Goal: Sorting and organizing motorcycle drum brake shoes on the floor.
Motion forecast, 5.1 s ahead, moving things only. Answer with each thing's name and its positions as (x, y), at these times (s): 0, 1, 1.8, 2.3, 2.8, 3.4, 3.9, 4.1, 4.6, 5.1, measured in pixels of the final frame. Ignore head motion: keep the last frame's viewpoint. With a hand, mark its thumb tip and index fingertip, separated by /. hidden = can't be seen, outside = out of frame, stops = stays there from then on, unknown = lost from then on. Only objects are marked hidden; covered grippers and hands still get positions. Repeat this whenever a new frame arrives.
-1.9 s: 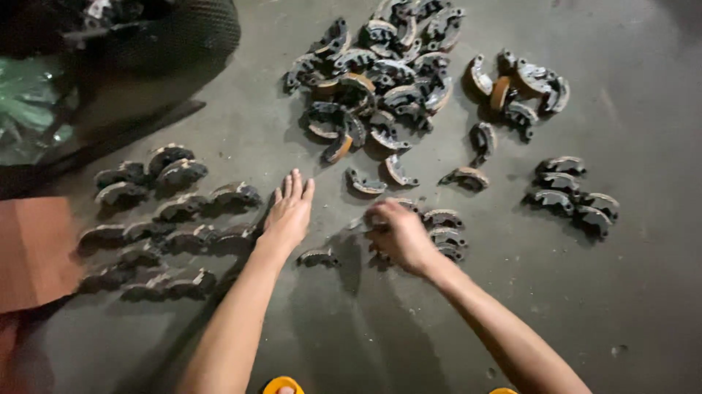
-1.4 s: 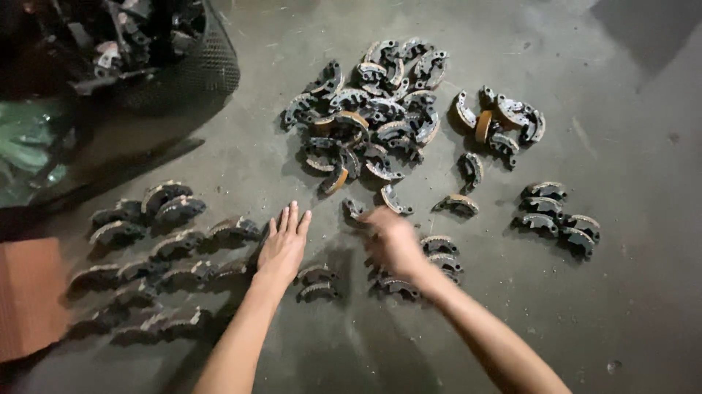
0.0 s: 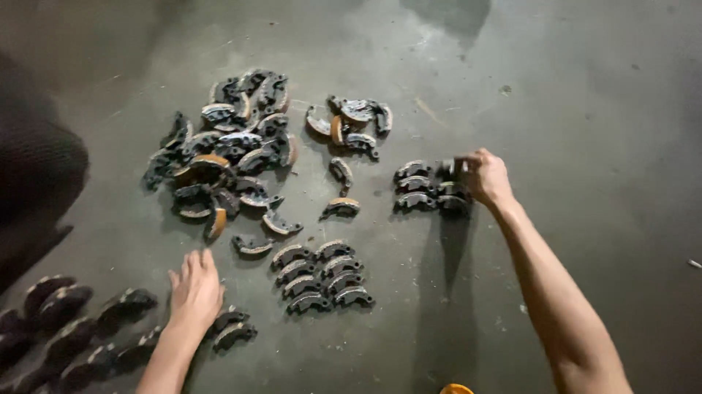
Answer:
dark brake shoe with pale lining: hidden (260, 186) (391, 276) (397, 283) stops
dark brake shoe with pale lining: hidden hidden (253, 185) (253, 185) (366, 210) (391, 268) stops
dark curved brake shoe: (341, 173) (341, 173) (341, 173) (341, 173) (341, 173) (341, 173) (341, 173) (341, 173) (350, 133) hidden
gray metal brake shoe: hidden hidden hidden hidden hidden hidden (349, 121) (379, 110) (363, 68) (363, 68)
brake shoe with brown lining: (340, 208) (340, 208) (340, 208) (340, 208) (340, 208) (340, 208) (340, 208) (340, 208) (340, 208) (358, 135)
left hand: (218, 289)/(204, 252) (245, 303)/(209, 255) stops
right hand: (466, 168)/(460, 161) (266, 194)/(270, 192) (383, 284)/(385, 282) (281, 193)/(279, 186) (355, 222)/(357, 214) (339, 176)/(339, 171) (328, 130)/(340, 117) (366, 116)/(372, 103) (354, 146)/(365, 136) (365, 129)/(375, 115)

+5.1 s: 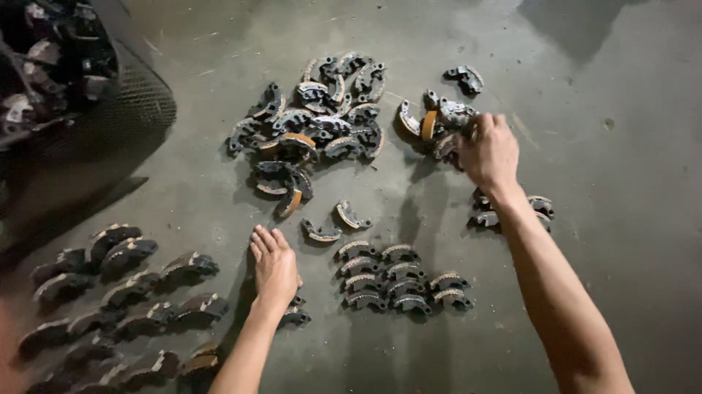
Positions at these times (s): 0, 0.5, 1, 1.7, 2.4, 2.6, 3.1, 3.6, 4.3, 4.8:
brake shoe with brown lining: (451, 143) (444, 124) stops
silver curved brake shoe: (351, 217) (377, 187) (485, 91) stops
gray curved brake shoe: (321, 233) (321, 233) (321, 233) (451, 98) (460, 86) stops
dark brake shoe with pale lining: hidden hidden hidden hidden (359, 139) (381, 133) (449, 234) (444, 267) stops
dark curved brake shoe: hidden (342, 148) (342, 148) (342, 148) (340, 152) (345, 167) stops
bright silver brake shoe: hidden hidden hidden (332, 126) (332, 126) (332, 126) (332, 126) (332, 126) (333, 129) (390, 179)
right hand: (459, 138)/(475, 127) (374, 200)/(385, 187) (377, 176)/(381, 165) (443, 106)/(443, 88) (374, 145)/(368, 126) (376, 146)/(386, 128) (449, 246)/(452, 227) (445, 269)/(445, 263) (334, 142)/(342, 132) (385, 193)/(388, 164)

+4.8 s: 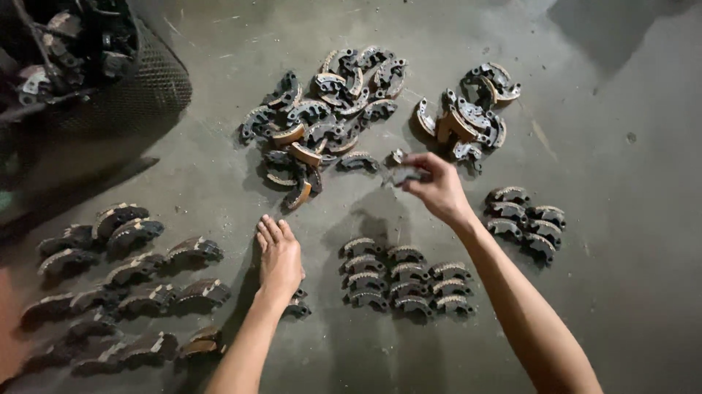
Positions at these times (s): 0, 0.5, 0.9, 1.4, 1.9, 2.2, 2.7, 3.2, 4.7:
bright silver brake shoe: (404, 175) (443, 255) stops
dark curved brake shoe: (380, 109) (380, 109) (373, 120) (463, 81) (450, 77) stops
gray curved brake shoe: (389, 78) (389, 78) (389, 78) (389, 78) (392, 97) (378, 116) (476, 120) (584, 167) (576, 271)
left hand: (299, 278)/(278, 223) (300, 279)/(279, 223) (296, 275)/(278, 224) (299, 276)/(278, 222) (287, 254)/(280, 223) (294, 265)/(279, 220) (297, 266)/(276, 217) (293, 264)/(274, 215) (291, 264)/(277, 221)
right hand: (399, 189)/(404, 160) (444, 229)/(441, 218) (388, 120)/(392, 102) (470, 94)/(477, 87) (378, 108)/(392, 102) (388, 121)/(385, 113) (497, 108)/(481, 102) (629, 170)/(636, 155) (359, 112)/(351, 92)

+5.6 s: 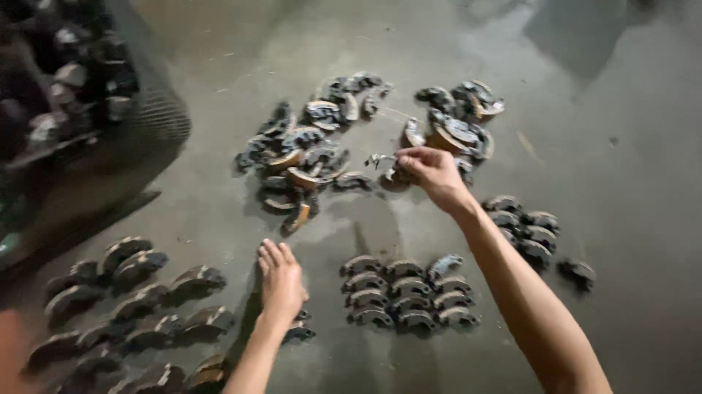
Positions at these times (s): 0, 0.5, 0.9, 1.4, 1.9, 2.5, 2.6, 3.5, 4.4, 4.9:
gray curved brake shoe: (386, 163) (594, 238) (584, 245) (571, 253) stops
dark brake shoe with pale lining: (374, 101) (374, 101) (374, 101) (374, 101) (372, 118) (443, 232) (450, 245) (440, 251) stops
gray brake shoe with pale lining: hidden hidden hidden (327, 86) (327, 86) (327, 86) (327, 86) (327, 86) (392, 239) (391, 248)
left hand: (302, 299)/(280, 246) (296, 289)/(274, 241) (296, 293)/(276, 246) (291, 284)/(277, 245) (287, 277)/(277, 246) (302, 303)/(281, 248) (302, 302)/(280, 249) (283, 270)/(273, 241) (286, 277)/(276, 241) (290, 283)/(274, 240)
right hand: (401, 160)/(399, 152) (616, 240)/(608, 232) (530, 192)/(519, 181) (345, 132)/(351, 118) (378, 109)/(382, 106) (451, 240)/(448, 230) (459, 246)/(458, 244) (363, 100)/(374, 71) (393, 244)/(403, 227) (359, 184)/(357, 167)

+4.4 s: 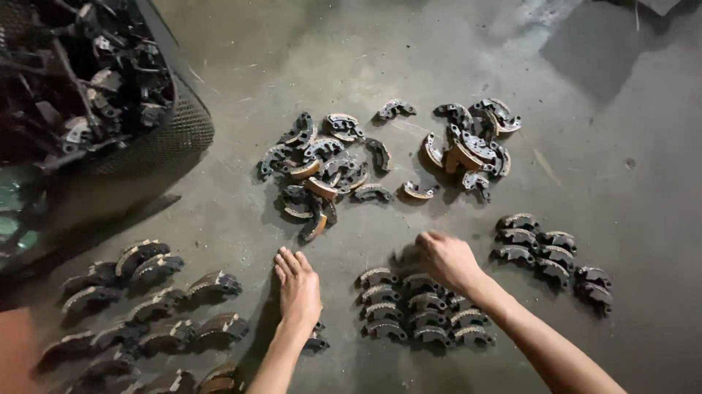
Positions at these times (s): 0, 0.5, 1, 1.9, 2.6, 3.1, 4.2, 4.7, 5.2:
dark curved brake shoe: (371, 194) (369, 189) (393, 190) (393, 190) (393, 190) (393, 190) (393, 190) (393, 190) (405, 176)
dark curved brake shoe: hidden hidden (343, 155) (593, 264) stops
dark brake shoe with pale lining: hidden hidden hidden hidden (337, 160) (361, 210) (301, 316) stops
brake shoe with orange lining: (320, 188) (320, 188) (320, 188) (320, 188) (320, 188) (320, 188) (319, 184) (443, 139) (488, 127)
left hand: (304, 290)/(295, 254) (307, 297)/(293, 253) (310, 279)/(298, 252) (312, 300)/(293, 250) (301, 273)/(295, 253) (311, 299)/(293, 251) (298, 293)/(273, 229) stops
right hand: (413, 260)/(423, 244) (379, 200)/(377, 183) (349, 168)/(344, 157) (622, 242)/(603, 231) (351, 166)/(348, 147) (374, 204)/(358, 200) (341, 209)/(323, 183) (446, 165)/(447, 156) (405, 190)/(412, 175)

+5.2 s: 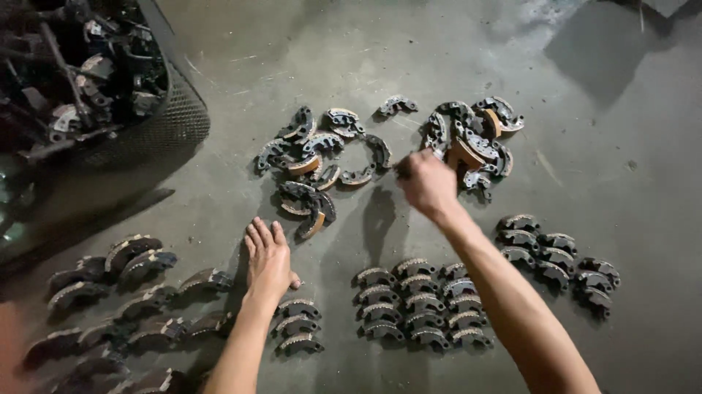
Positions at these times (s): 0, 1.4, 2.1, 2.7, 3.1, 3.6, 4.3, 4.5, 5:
gray brake shoe with pale lining: (343, 121) (323, 123) (322, 278) (293, 296) stops
dark curved brake shoe: (297, 192) (297, 192) (297, 192) (305, 195) (351, 173) (396, 158) stops
gray metal brake shoe: (322, 142) (322, 142) (322, 142) (322, 142) (322, 142) (321, 141) (364, 253) (363, 264) (363, 264)
left hand: (295, 287)/(273, 225) (291, 284)/(270, 227) (290, 259)/(280, 223) (273, 257)/(255, 220) (282, 275)/(257, 219) (283, 272)/(260, 219) (282, 273)/(257, 221) (282, 273)/(258, 220) (276, 266)/(258, 220)
right hand: (404, 183)/(412, 168) (331, 131)/(316, 119) (334, 290)/(334, 278) (308, 212)/(316, 195) (358, 175)/(357, 176) (325, 159)/(316, 126) (367, 261)/(356, 243) (361, 259)/(359, 257) (346, 182)/(338, 171)

